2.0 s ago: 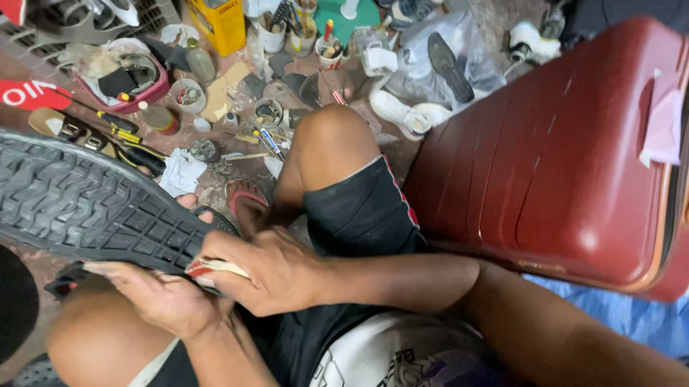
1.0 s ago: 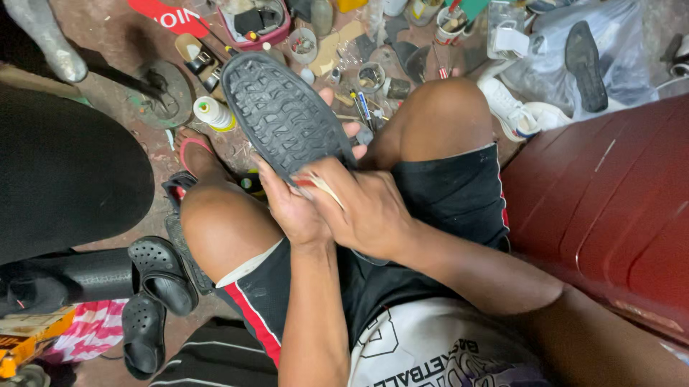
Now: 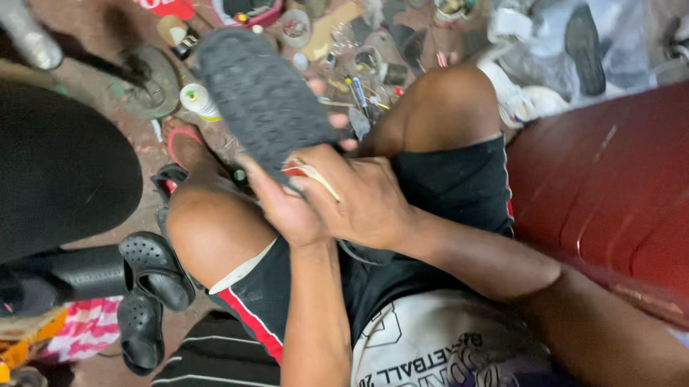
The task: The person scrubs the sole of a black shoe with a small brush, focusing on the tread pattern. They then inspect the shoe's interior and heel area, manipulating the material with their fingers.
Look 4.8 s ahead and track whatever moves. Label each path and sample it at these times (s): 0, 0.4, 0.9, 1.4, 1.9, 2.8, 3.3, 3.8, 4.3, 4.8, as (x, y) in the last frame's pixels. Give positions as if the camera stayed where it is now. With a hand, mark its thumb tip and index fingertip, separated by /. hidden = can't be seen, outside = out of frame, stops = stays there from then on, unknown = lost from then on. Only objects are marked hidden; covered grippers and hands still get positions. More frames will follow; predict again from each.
black rubber shoe sole: (289, 134) (310, 125) (313, 159) (300, 138) (315, 154) (310, 174) (314, 172) (309, 169) (329, 189) (335, 180)
folded red and cream sandpaper: (307, 175) (293, 140) (315, 184) (277, 164) (316, 190) (377, 180) (363, 174) (353, 152) (424, 150) (369, 118)
left hand: (240, 154)/(293, 96) (262, 158)/(312, 103) (232, 155)/(272, 97) (228, 148)/(258, 86) (228, 155)/(261, 93) (215, 163)/(273, 86) (233, 160)/(292, 93) (237, 164)/(300, 99) (252, 166)/(314, 108) (328, 158)/(324, 140)
right hand: (306, 184)/(303, 160) (296, 161)/(293, 134) (308, 190)/(303, 166) (289, 181)/(287, 162) (305, 193)/(302, 175) (362, 185)/(363, 176) (350, 163)/(352, 151) (343, 152)/(346, 137) (408, 157)/(412, 142) (357, 125)/(362, 108)

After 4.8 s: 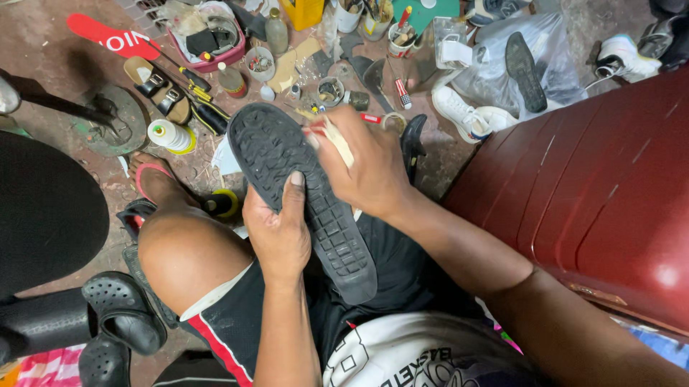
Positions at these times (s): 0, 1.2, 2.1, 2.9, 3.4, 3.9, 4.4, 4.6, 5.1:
black rubber shoe sole: (305, 197) (298, 197) (300, 194) (296, 189) (296, 185) (275, 170) (222, 176) (227, 183) (232, 183)
folded red and cream sandpaper: (331, 138) (325, 96) (339, 159) (334, 157) (345, 193) (326, 139) (315, 163) (316, 178) (291, 172)
left hand: (296, 177)/(291, 160) (292, 177)/(283, 158) (294, 165)/(277, 161) (290, 164)/(275, 157) (282, 156)/(267, 144) (281, 162)/(249, 131) (206, 179)/(223, 140) (222, 176)/(211, 130) (230, 177)/(222, 142)
right hand: (320, 144)/(323, 129) (314, 106)/(319, 88) (322, 165)/(328, 150) (318, 165)/(324, 153) (331, 195)/(335, 179) (312, 143)/(320, 133) (306, 168)/(305, 154) (305, 183)/(305, 169) (275, 179)/(272, 152)

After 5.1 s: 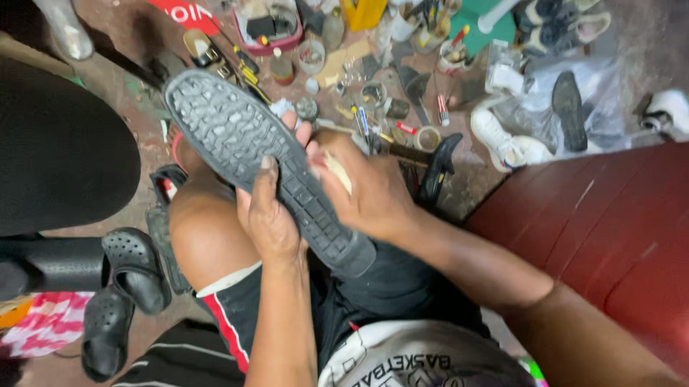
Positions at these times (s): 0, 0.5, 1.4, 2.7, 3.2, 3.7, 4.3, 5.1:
black rubber shoe sole: (269, 170) (269, 163) (279, 174) (278, 171) (259, 157) (263, 155) (264, 152) (255, 149)
folded red and cream sandpaper: (331, 168) (302, 119) (320, 140) (299, 112) (313, 137) (317, 143) (333, 175) (351, 190)
left hand: (269, 164)/(265, 129) (267, 154)/(260, 131) (278, 165)/(271, 135) (283, 168)/(272, 145) (259, 144)/(255, 107) (254, 143)/(257, 107) (254, 141)/(262, 113) (248, 141)/(261, 114)
right hand: (314, 173)/(316, 145) (294, 131)/(297, 110) (305, 147)/(311, 125) (289, 122)/(294, 99) (297, 142)/(304, 122) (307, 156)/(312, 136) (315, 176)/(317, 150) (334, 199)/(335, 182)

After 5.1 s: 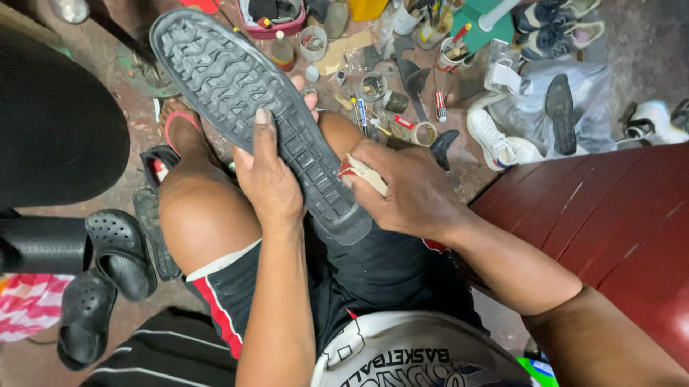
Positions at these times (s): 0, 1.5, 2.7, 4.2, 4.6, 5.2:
black rubber shoe sole: (266, 124) (275, 123) (271, 118) (279, 128) (277, 119) (279, 122)
folded red and cream sandpaper: (362, 173) (337, 119) (333, 101) (355, 163) (342, 115) (331, 95)
left hand: (260, 114)/(274, 89) (299, 126)/(292, 110) (300, 134)/(291, 118) (302, 135)/(301, 118) (304, 133)/(297, 115) (308, 134)/(306, 120)
right hand: (344, 181)/(346, 164) (321, 117)/(326, 96) (320, 111)/(327, 91) (342, 161)/(335, 142) (327, 124)/(335, 104) (321, 100)/(324, 86)

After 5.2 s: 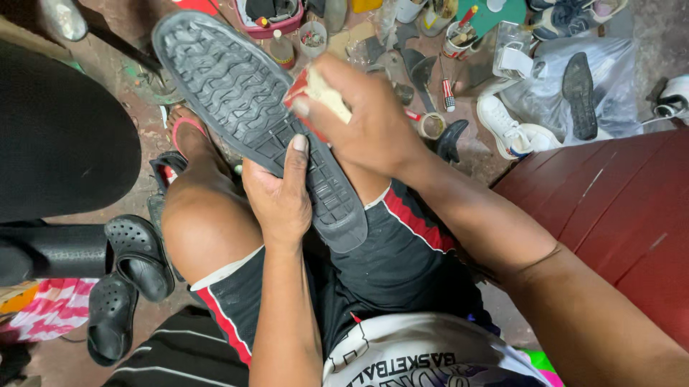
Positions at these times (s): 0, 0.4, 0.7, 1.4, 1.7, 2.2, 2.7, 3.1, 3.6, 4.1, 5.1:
black rubber shoe sole: (269, 127) (270, 118) (259, 117) (277, 110) (270, 109) (230, 120) (197, 138) (206, 208) (286, 263) (302, 266) (322, 224)
folded red and cream sandpaper: (317, 96) (328, 104) (355, 142) (356, 125) (361, 156) (378, 145) (368, 165) (372, 153) (368, 157) (382, 153) (351, 188)
left hand: (298, 137)/(297, 122) (306, 139)/(297, 122) (293, 135)/(291, 119) (303, 140)/(299, 113) (295, 139)/(296, 115) (280, 149)/(288, 121) (300, 166)/(283, 119) (333, 202)/(295, 141) (350, 182)/(310, 170) (373, 193)/(299, 193) (250, 158)/(302, 130)
right hand: (306, 102)/(310, 88) (318, 115)/(317, 100) (343, 149)/(341, 134) (346, 131)/(352, 107) (346, 153)/(349, 136) (372, 155)/(370, 138) (356, 176)/(361, 161) (358, 161)/(369, 145) (356, 168)/(367, 152) (366, 159)/(363, 147) (339, 192)/(348, 180)

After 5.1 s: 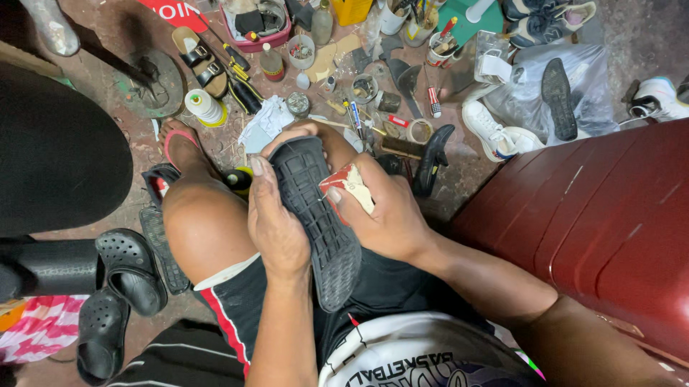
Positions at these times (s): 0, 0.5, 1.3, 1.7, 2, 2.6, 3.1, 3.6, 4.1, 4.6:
black rubber shoe sole: (320, 224) (321, 216) (332, 218) (324, 217) (321, 218) (325, 220) (324, 218) (305, 234) (301, 235) (261, 208)
folded red and cream sandpaper: (347, 188) (341, 168) (335, 150) (337, 135) (328, 149) (343, 159) (327, 147) (283, 182) (279, 200) (342, 219)
left hand: (249, 161)/(297, 133) (248, 169)/(279, 142) (270, 165)/(300, 131) (256, 164)/(274, 130) (254, 161)/(271, 131) (261, 163)/(281, 134) (256, 164)/(286, 130) (230, 170)/(266, 124) (213, 174)/(249, 124) (149, 166)/(163, 124)
right hand: (335, 193)/(344, 181) (324, 170)/(334, 157) (328, 163)/(334, 144) (324, 145)/(329, 128) (315, 151)/(316, 135) (327, 161)/(324, 147) (322, 153)/(321, 131) (275, 188)/(279, 171) (274, 208)/(269, 191) (335, 233)/(327, 224)

